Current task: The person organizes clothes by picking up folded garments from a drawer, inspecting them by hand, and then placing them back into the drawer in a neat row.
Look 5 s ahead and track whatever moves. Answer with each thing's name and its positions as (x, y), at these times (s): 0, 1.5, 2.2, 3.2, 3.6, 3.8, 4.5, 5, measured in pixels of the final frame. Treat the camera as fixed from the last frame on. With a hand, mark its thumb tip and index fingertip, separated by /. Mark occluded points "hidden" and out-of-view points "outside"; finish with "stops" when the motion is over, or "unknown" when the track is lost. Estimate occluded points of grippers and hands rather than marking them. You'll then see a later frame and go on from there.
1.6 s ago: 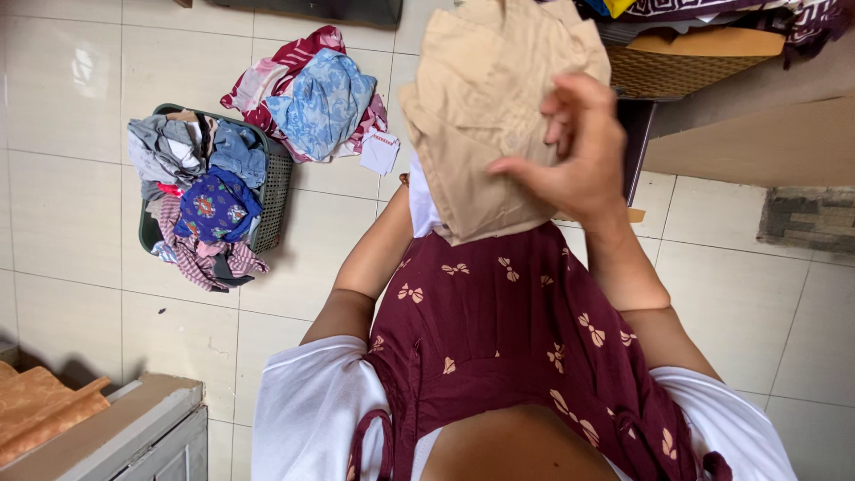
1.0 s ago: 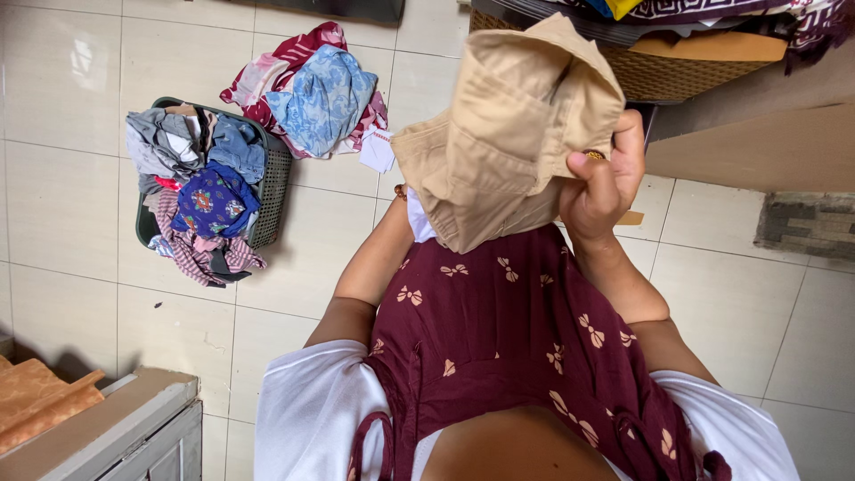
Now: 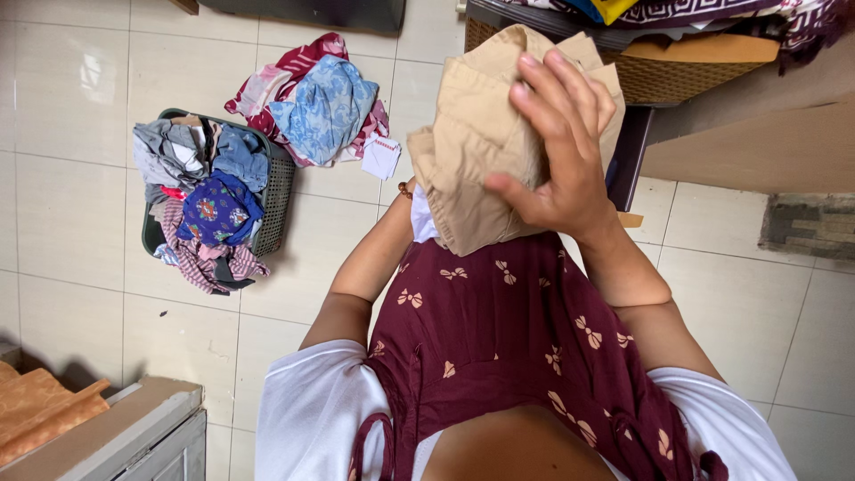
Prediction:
beige collared shirt: (505, 140) (586, 132) (576, 158) (567, 178) (573, 166) (569, 138) (547, 125) (577, 141)
folded white garment: hidden (464, 174) (461, 185) (461, 192) (458, 189) (455, 177) (455, 160) (485, 152)
right hand: (486, 177)/(518, 92) (547, 161)/(558, 105) (603, 170)/(626, 147) (606, 188)/(612, 169) (622, 175)/(630, 149) (624, 200)/(718, 129) (599, 138)/(612, 114) (615, 177)/(598, 140)

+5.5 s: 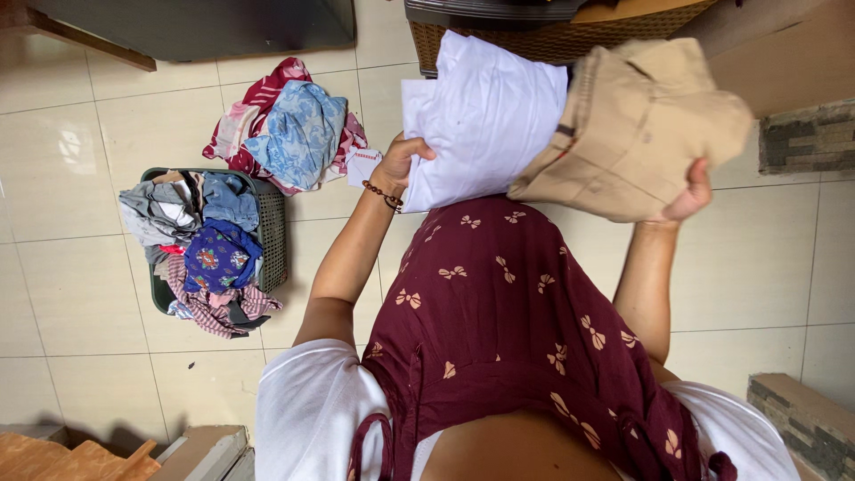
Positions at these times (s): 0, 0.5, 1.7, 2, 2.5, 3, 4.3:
beige collared shirt: (635, 131) (698, 139) (686, 94) (707, 95) (768, 97) (729, 80) (662, 72)
folded white garment: (478, 120) (477, 124) (587, 129) (596, 125) (571, 119) (587, 118) (459, 131)
left hand: (429, 154)/(450, 126) (419, 155)/(440, 132) (554, 226)/(568, 103) (526, 146)/(541, 87) (420, 97)/(425, 84) (530, 133)/(533, 98) (436, 118)/(461, 109)
right hand: (704, 160)/(686, 123) (760, 170)/(747, 128) (626, 162)/(608, 128) (636, 162)/(623, 128) (700, 173)/(689, 134) (638, 158)/(648, 116) (791, 76)/(768, 16)

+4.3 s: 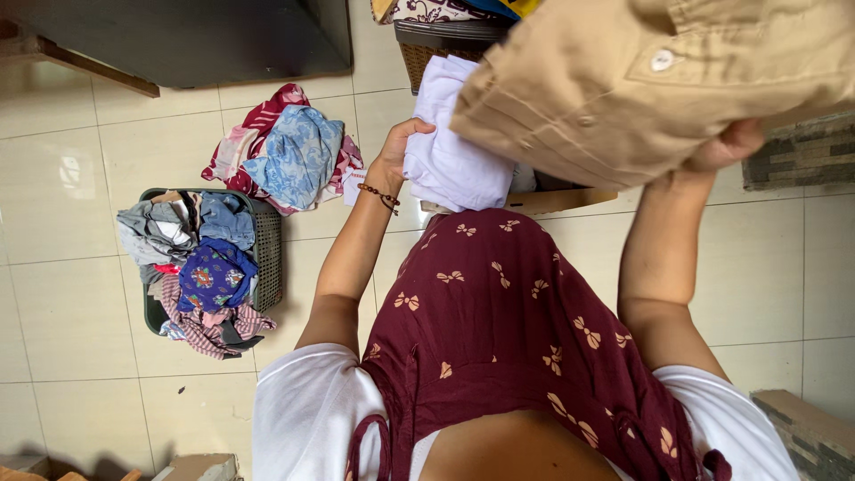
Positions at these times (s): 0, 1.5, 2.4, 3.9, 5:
beige collared shirt: (641, 80) (447, 174) (477, 159) (482, 108) (468, 129)
folded white garment: (452, 140) (433, 103) (398, 130) (434, 178) (407, 168)
left hand: (429, 129)/(453, 119) (427, 141)/(459, 138) (422, 133)/(448, 118) (452, 129)/(498, 124) (436, 117)/(482, 119)
right hand: (760, 81)/(736, 27) (517, 122)/(545, 96) (500, 130)/(526, 59) (467, 180)/(500, 111) (474, 208)/(478, 144)

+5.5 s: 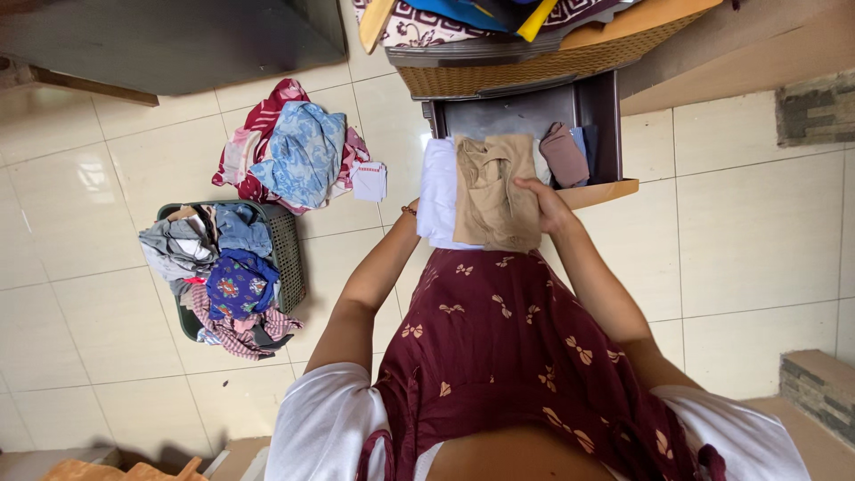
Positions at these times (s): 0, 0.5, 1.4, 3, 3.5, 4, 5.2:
beige collared shirt: (497, 191) (520, 121) hidden (477, 52) (477, 52) (477, 52) hidden
folded white garment: (441, 194) (475, 135) hidden (452, 80) (452, 80) (452, 80) hidden
folded black garment: hidden outside outside hidden hidden outside (493, 86)
left hand: (440, 145)/(482, 149) (485, 113)/(482, 127) (484, 121)/(487, 117) outside outside unknown
right hand: (516, 178)/(505, 181) (542, 105)/(542, 99) (569, 38)/(567, 37) unknown

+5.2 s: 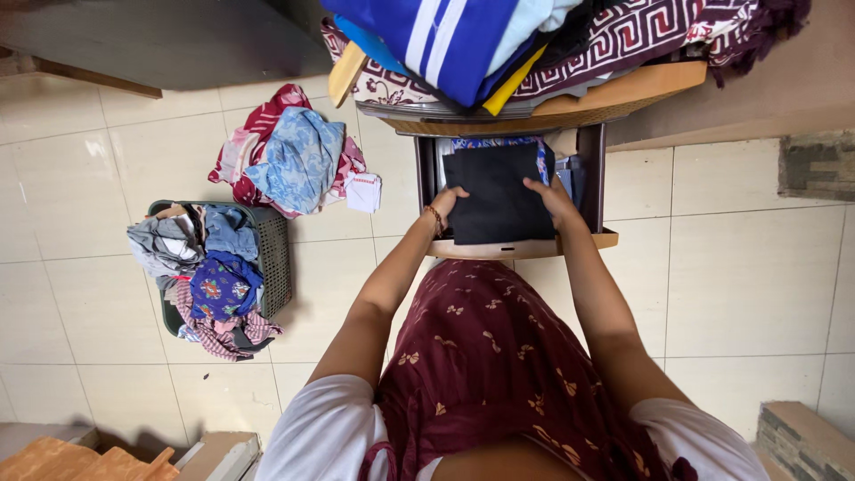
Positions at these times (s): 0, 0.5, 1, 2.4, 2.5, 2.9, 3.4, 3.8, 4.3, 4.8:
folded black garment: (497, 194) (510, 136) (507, 132) (462, 148) (460, 146) (461, 146) (447, 164) stops
blue garment with white stripes: (448, 40) (448, 40) (448, 40) (448, 40) (448, 40) (448, 40) (448, 40) (448, 40) outside outside
left hand: (466, 193)/(468, 186) (471, 137)/(465, 128) (471, 131)/(473, 133) (457, 150)/(440, 145) (456, 154)/(437, 149) (461, 186)/(432, 174) (445, 176)/(447, 165) (404, 77)/(418, 53) outside outside
right hand: (524, 182)/(534, 170) (547, 93)/(546, 91) (554, 85)/(567, 73) (497, 119)/(501, 119) (494, 121)/(501, 123) (502, 117)/(515, 115) (502, 159)/(500, 148) (519, 20)/outside outside outside

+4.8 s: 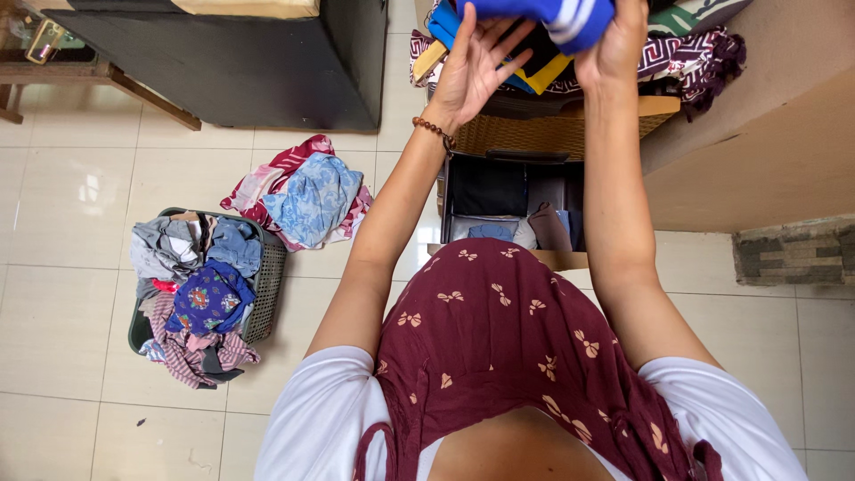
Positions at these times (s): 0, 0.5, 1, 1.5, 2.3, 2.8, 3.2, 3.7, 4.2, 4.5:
blue garment with white stripes: (550, 19) (518, 128) (505, 201) (500, 216) (495, 182) (493, 181) stops
rolled mauve-brown garment: (549, 230) (549, 230) (549, 230) (549, 230) (549, 230) (549, 230) (549, 214) (544, 212) (557, 202) (550, 202)
left hand: (468, 15)/(506, 1) (470, 122)/(478, 96) (484, 200)/(480, 179) (479, 222)/(470, 199) (475, 167)/(462, 157) (480, 170)/(463, 143) (480, 189)/(489, 156) (476, 203)/(478, 192) (471, 228)/(476, 218) (476, 232)/(478, 216)
right hand: outside (553, 169)/(582, 102) (536, 205)/(543, 176) (526, 214)/(533, 189) (522, 156)/(527, 146) (528, 135)/(530, 134) (534, 151)/(544, 144) (531, 229)/(559, 200) (544, 199)/(567, 188) (541, 201)/(562, 186)

